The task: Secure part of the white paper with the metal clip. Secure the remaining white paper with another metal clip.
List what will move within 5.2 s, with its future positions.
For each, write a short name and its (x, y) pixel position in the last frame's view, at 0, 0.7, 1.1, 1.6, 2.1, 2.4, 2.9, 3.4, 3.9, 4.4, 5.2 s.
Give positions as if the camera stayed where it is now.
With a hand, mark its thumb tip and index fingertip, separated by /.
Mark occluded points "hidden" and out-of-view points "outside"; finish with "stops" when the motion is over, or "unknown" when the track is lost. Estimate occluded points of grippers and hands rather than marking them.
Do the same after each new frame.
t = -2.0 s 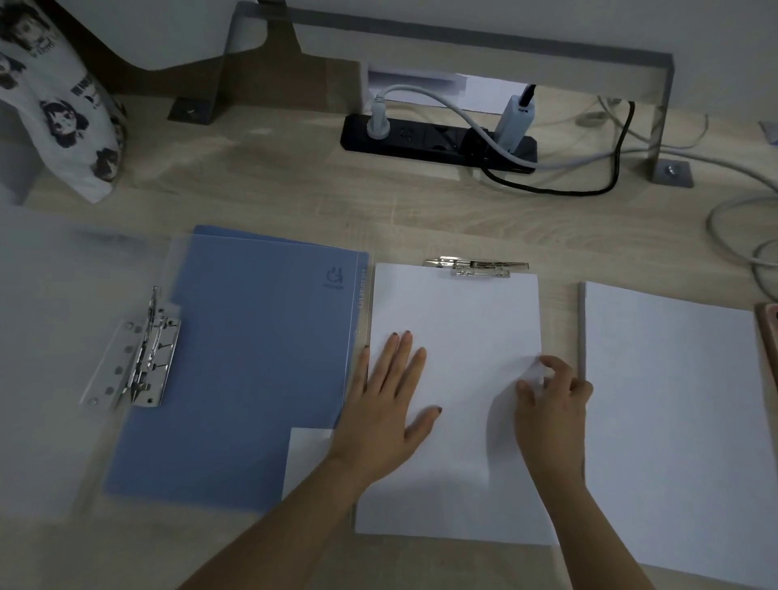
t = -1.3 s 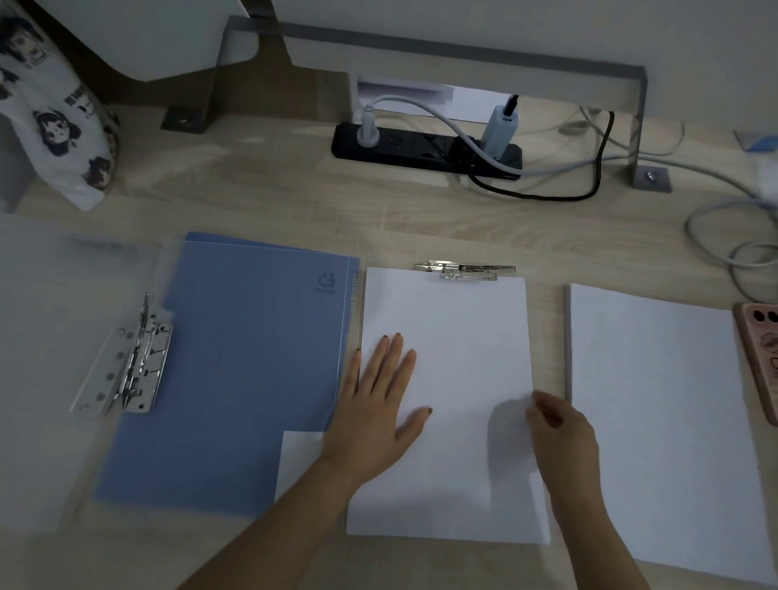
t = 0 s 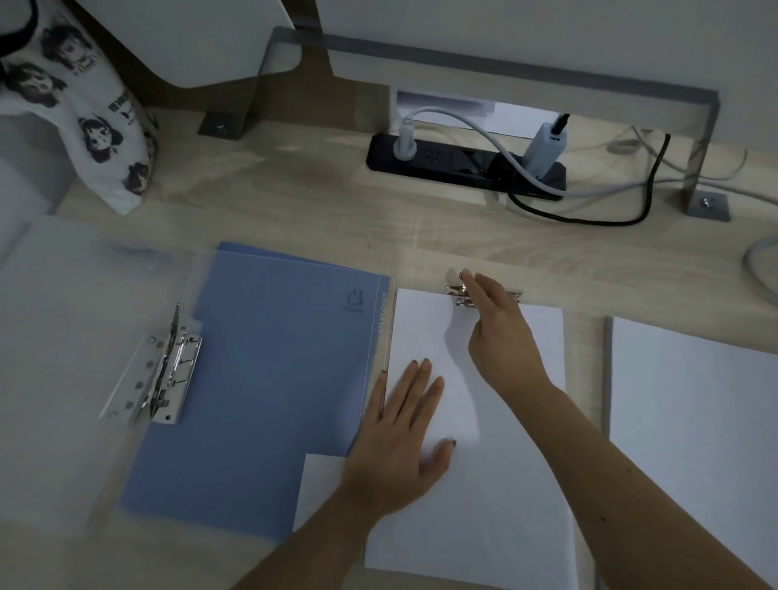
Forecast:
white paper sheets: hidden hidden hidden hidden hidden hidden hidden (748, 500) (754, 501) (747, 496) (430, 408)
stack of white paper: (699, 450) (699, 450) (699, 450) (699, 450) (742, 493) (760, 501) (775, 510) (671, 451) stops
left hand: (450, 434)/(437, 376) (450, 432)/(437, 373) (464, 433)/(457, 387) (621, 454)/(622, 448) (638, 461)/(675, 471) (689, 487)/(687, 450) (681, 486)/(679, 446) (688, 473)/(671, 451) (690, 478)/(686, 456) (695, 458)/(647, 444) (350, 390)/(334, 353)
right hand: (488, 320)/(468, 270) (478, 332)/(455, 274) (632, 429)/(630, 395) (667, 481)/(665, 444) (666, 468)/(663, 439) (705, 471)/(672, 446) (708, 471)/(666, 462) (704, 471)/(684, 502) (700, 468)/(665, 462) (714, 469)/(667, 457) (506, 424)/(492, 387)

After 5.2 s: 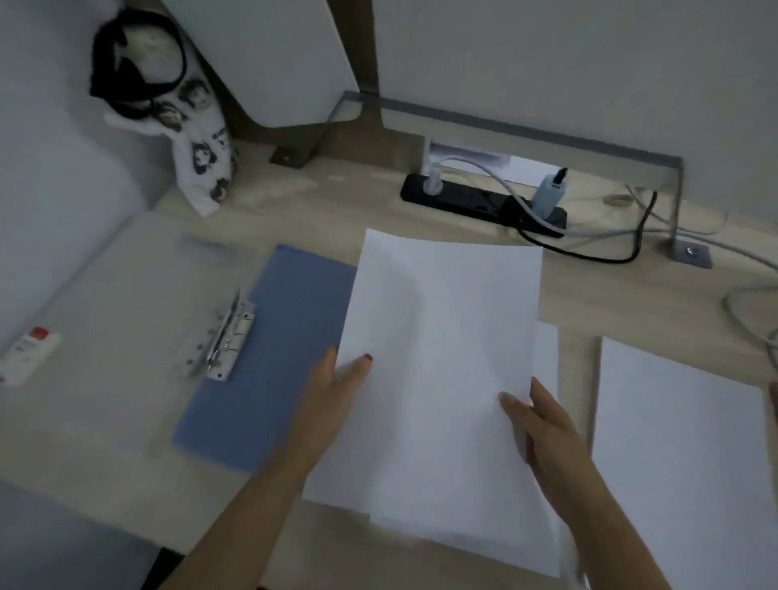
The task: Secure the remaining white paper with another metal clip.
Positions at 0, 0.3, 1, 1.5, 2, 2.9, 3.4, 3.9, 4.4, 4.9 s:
transparent folder with metal clips: (298, 365) (266, 360) (447, 393) (443, 394) (436, 392) (430, 391) (423, 394) (423, 393) (418, 393) (407, 381)
white paper sheets: (438, 377) (336, 379) (325, 361) (310, 374) (307, 375) (308, 373) (307, 376) (311, 375) (311, 371) (365, 385)
left hand: (375, 354)/(366, 325) (195, 329)/(204, 315) (216, 318)/(242, 299) (210, 321)/(236, 303) (199, 335)/(216, 337) (212, 343)/(213, 362) (203, 337)/(223, 358) (208, 367)/(222, 374) (198, 365)/(210, 366) (319, 332)/(364, 348)
right hand: (498, 394)/(490, 370) (388, 385)/(386, 361) (359, 374)/(357, 357) (345, 389)/(341, 372) (345, 390)/(336, 374) (346, 389)/(340, 370) (347, 390)/(337, 372) (349, 390)/(341, 371) (338, 386)/(381, 360) (404, 333)/(368, 342)

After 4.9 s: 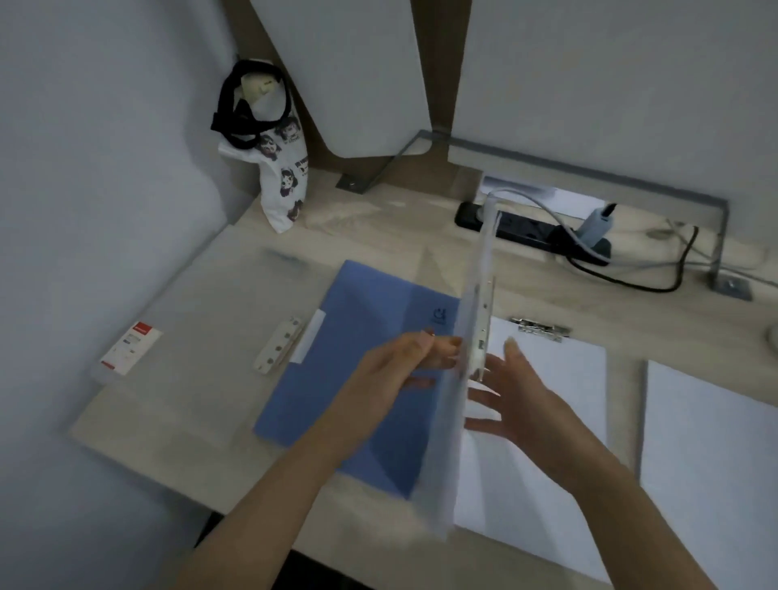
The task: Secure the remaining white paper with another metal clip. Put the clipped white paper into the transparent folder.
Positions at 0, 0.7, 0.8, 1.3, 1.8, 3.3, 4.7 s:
transparent folder with metal clips: (468, 389) (533, 446) (531, 445) (447, 393) (377, 389) (337, 357) (337, 357)
transparent folder with metal clips: (207, 335) (207, 335) (207, 335) (207, 335) (203, 323) (323, 294) (507, 414)
white paper sheets: (459, 383) (533, 446) (532, 445) (447, 393) (377, 389) (340, 465) (340, 465)
left hand: (432, 334)/(465, 350) (491, 416)/(466, 418) (496, 409)/(461, 401) (403, 354)/(392, 353) (282, 334)/(265, 308) (233, 246)/(235, 281) (450, 397)/(441, 360)
right hand: (502, 338)/(453, 347) (609, 461)/(612, 458) (611, 455)/(609, 459) (508, 423)/(514, 420) (440, 400)/(467, 385) (431, 321)/(401, 326) (589, 439)/(588, 421)

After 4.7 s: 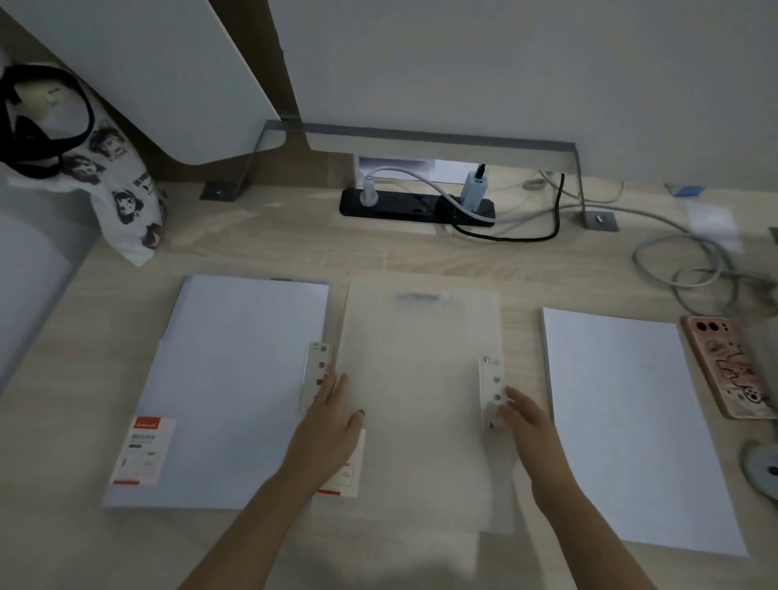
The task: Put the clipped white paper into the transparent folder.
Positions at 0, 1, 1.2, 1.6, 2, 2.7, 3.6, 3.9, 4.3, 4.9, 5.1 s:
transparent folder with metal clips: (419, 401) (333, 401) (338, 398) (342, 399) (341, 398) (341, 401) (349, 393) stops
left hand: (360, 401)/(346, 364) (163, 351)/(178, 333) (155, 372)/(173, 366) (160, 410)/(184, 406) (164, 397)/(185, 397) (187, 297)/(191, 321) (399, 336)/(379, 319) (401, 338)/(378, 314) (402, 338)/(379, 317) (569, 393)/(573, 390) (567, 392)/(572, 395)
right hand: (497, 404)/(496, 384) (285, 403)/(324, 356) (319, 420)/(343, 359) (325, 421)/(347, 358) (323, 422)/(349, 360) (329, 410)/(350, 359) (415, 324)/(416, 297) (427, 290)/(425, 283) (524, 301)/(518, 286) (608, 420)/(604, 387) (604, 415)/(603, 387)

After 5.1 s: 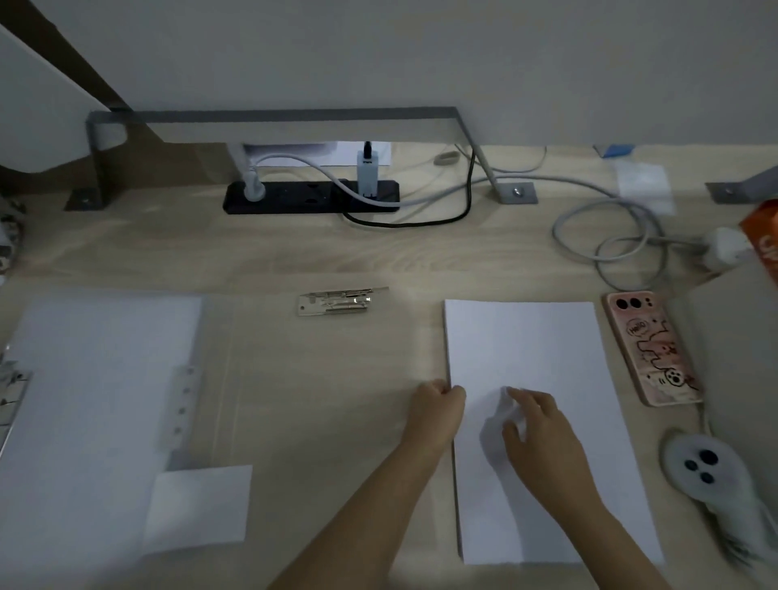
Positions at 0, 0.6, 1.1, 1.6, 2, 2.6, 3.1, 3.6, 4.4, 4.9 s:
white paper sheets: hidden hidden hidden (558, 426) (557, 426) (555, 428) (517, 416) (341, 446) (330, 429) (324, 425)
stack of white paper: (543, 423) (563, 426) (564, 427) (471, 386) (533, 408) stops
left hand: (458, 398)/(455, 405) (497, 414)/(499, 386) (499, 425)/(499, 388) (466, 420)/(452, 375) (475, 427)/(454, 381) (513, 407)/(490, 391) (455, 409)/(461, 384) (253, 431)/(253, 459) (237, 411)/(243, 418) (235, 403)/(234, 413)
right hand: (505, 419)/(507, 386) (506, 409)/(501, 391) (513, 408)/(508, 389) (515, 414)/(509, 423) (511, 413)/(507, 421) (511, 409)/(494, 404) (583, 399)/(596, 375) (415, 416)/(403, 412) (400, 410)/(391, 409) (393, 395)/(391, 403)

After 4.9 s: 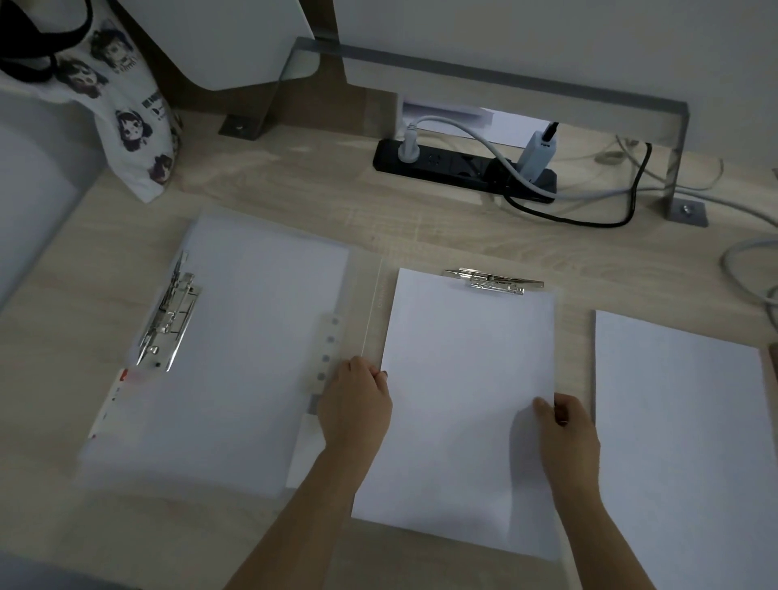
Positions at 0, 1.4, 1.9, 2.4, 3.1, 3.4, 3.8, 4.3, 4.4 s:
stack of white paper: (687, 450) (687, 450) (687, 450) (687, 450) (687, 450) (687, 450) (694, 466) outside outside
left hand: (376, 363)/(369, 372) (426, 388)/(414, 343) (427, 388)/(416, 341) (428, 390)/(414, 343) (586, 433)/(563, 383) (643, 469)/(597, 404) (640, 478)/(596, 407) (692, 407)/(625, 364) (675, 392)/(664, 373)
right hand: (541, 395)/(537, 402) (535, 284)/(534, 258) (476, 304)/(463, 252) (464, 296)/(458, 251) (712, 436)/(717, 392) (759, 465)/(764, 452) (772, 442)/(757, 453) outside outside

